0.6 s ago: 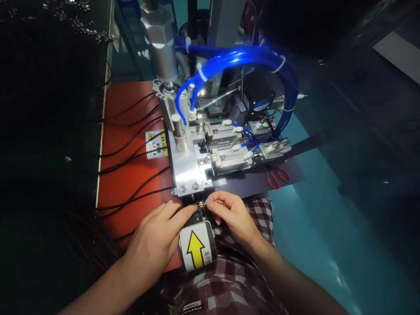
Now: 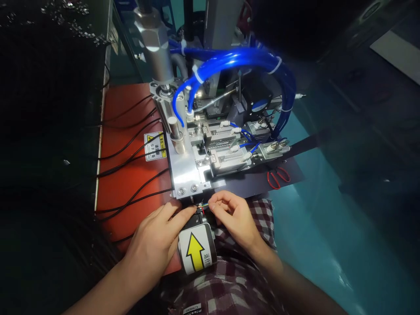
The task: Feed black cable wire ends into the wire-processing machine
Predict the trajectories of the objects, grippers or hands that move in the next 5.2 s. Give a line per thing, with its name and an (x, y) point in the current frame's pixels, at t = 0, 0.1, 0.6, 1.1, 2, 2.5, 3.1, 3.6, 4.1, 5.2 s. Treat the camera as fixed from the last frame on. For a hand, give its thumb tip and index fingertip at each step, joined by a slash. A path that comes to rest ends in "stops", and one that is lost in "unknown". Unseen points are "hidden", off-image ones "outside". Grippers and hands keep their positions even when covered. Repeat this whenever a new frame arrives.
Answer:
right hand: (210, 204)/(210, 207) (211, 205)/(211, 208) (213, 209)/(209, 208) (213, 210)/(208, 206) (213, 213)/(208, 211) (207, 207)/(208, 209) (212, 215)/(208, 207) (213, 220)/(208, 207) (213, 220)/(208, 207) (210, 205)/(210, 210)

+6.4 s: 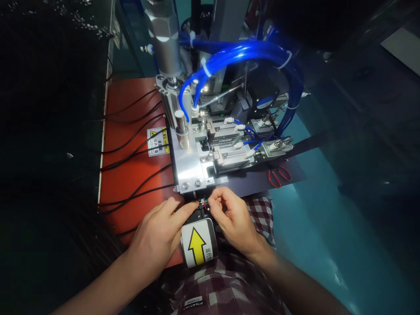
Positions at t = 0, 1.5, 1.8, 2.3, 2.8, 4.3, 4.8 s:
right hand: (213, 200)/(212, 206) (205, 197)/(205, 202) (207, 197)/(206, 203) (208, 195)/(211, 205) (210, 204)/(212, 216) (205, 195)/(209, 206) (206, 193)/(208, 204)

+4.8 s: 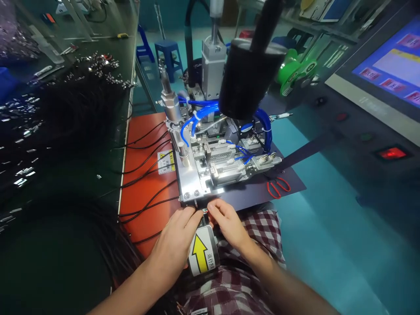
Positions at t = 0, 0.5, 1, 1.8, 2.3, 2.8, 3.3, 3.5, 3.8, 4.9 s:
black cable with stripped wire ends: (203, 212) (182, 221) (178, 219) (151, 207) stops
black cable with stripped wire ends: hidden hidden hidden (172, 299) (199, 243) (208, 236) (207, 236) (205, 226) (204, 226) (207, 232)
left hand: (193, 227)/(205, 214) (178, 241)/(183, 218) (177, 246)/(173, 220) (165, 283)/(175, 297) (196, 249)/(202, 253) (205, 236)/(212, 243) (205, 236)/(210, 245) (204, 229)/(207, 240) (205, 228)/(208, 240) (210, 233)/(211, 237)
right hand: (208, 203)/(210, 213) (206, 203)/(209, 213) (215, 201)/(211, 211) (232, 209)/(230, 219) (221, 220)/(215, 235) (211, 225)/(204, 225) (209, 226)/(211, 232) (215, 217)/(214, 224) (214, 218)/(214, 226) (209, 224)/(211, 230)

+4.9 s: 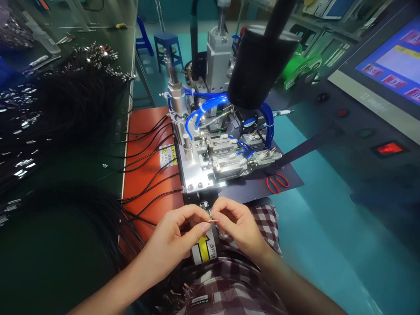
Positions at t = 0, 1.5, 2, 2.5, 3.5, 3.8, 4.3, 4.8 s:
black cable with stripped wire ends: (210, 221) (205, 221) (204, 219) (205, 222) (206, 235) (206, 233) (208, 236) (205, 223)
left hand: (213, 222)/(213, 227) (210, 221)/(206, 221) (207, 217)/(204, 223) (211, 222)/(207, 228) (208, 235)/(204, 234) (208, 232)/(203, 235) (210, 233)/(205, 237) (208, 221)/(207, 225)
right hand: (212, 214)/(214, 220) (205, 226)/(208, 233) (204, 226)/(206, 235) (210, 217)/(214, 224) (210, 226)/(214, 233) (210, 224)/(213, 232) (211, 224)/(213, 232) (211, 221)/(212, 227)

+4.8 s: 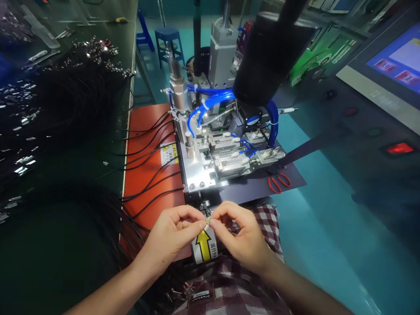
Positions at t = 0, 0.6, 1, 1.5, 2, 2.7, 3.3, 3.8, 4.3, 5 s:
black cable with stripped wire ends: (207, 222) (208, 218) (207, 217) (207, 202) stops
left hand: (210, 221)/(208, 225) (208, 221)/(208, 222) (205, 215)/(206, 217) (193, 214)/(205, 205) (192, 214)/(205, 203) (192, 216)/(205, 203) (193, 215)/(206, 202) (194, 215)/(206, 202) (193, 215)/(205, 205) (194, 213)/(204, 205)
right hand: (213, 221)/(214, 227) (211, 215)/(213, 224) (210, 213)/(214, 221) (211, 200)/(214, 206) (212, 200)/(214, 205) (211, 201)/(214, 206) (210, 199)/(214, 207) (212, 200)/(214, 207) (215, 197)/(216, 204) (211, 198)/(214, 205)

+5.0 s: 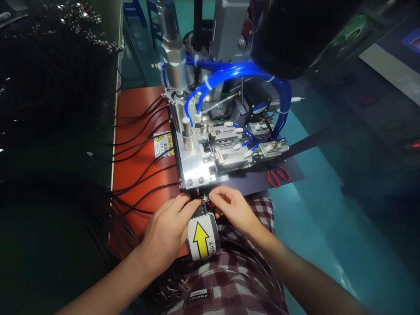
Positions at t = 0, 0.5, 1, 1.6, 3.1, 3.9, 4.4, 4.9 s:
right hand: (210, 194)/(212, 201) (213, 192)/(215, 201) (209, 194)/(209, 201) (203, 195)/(207, 200) (212, 198)/(215, 209) (209, 192)/(212, 202) stops

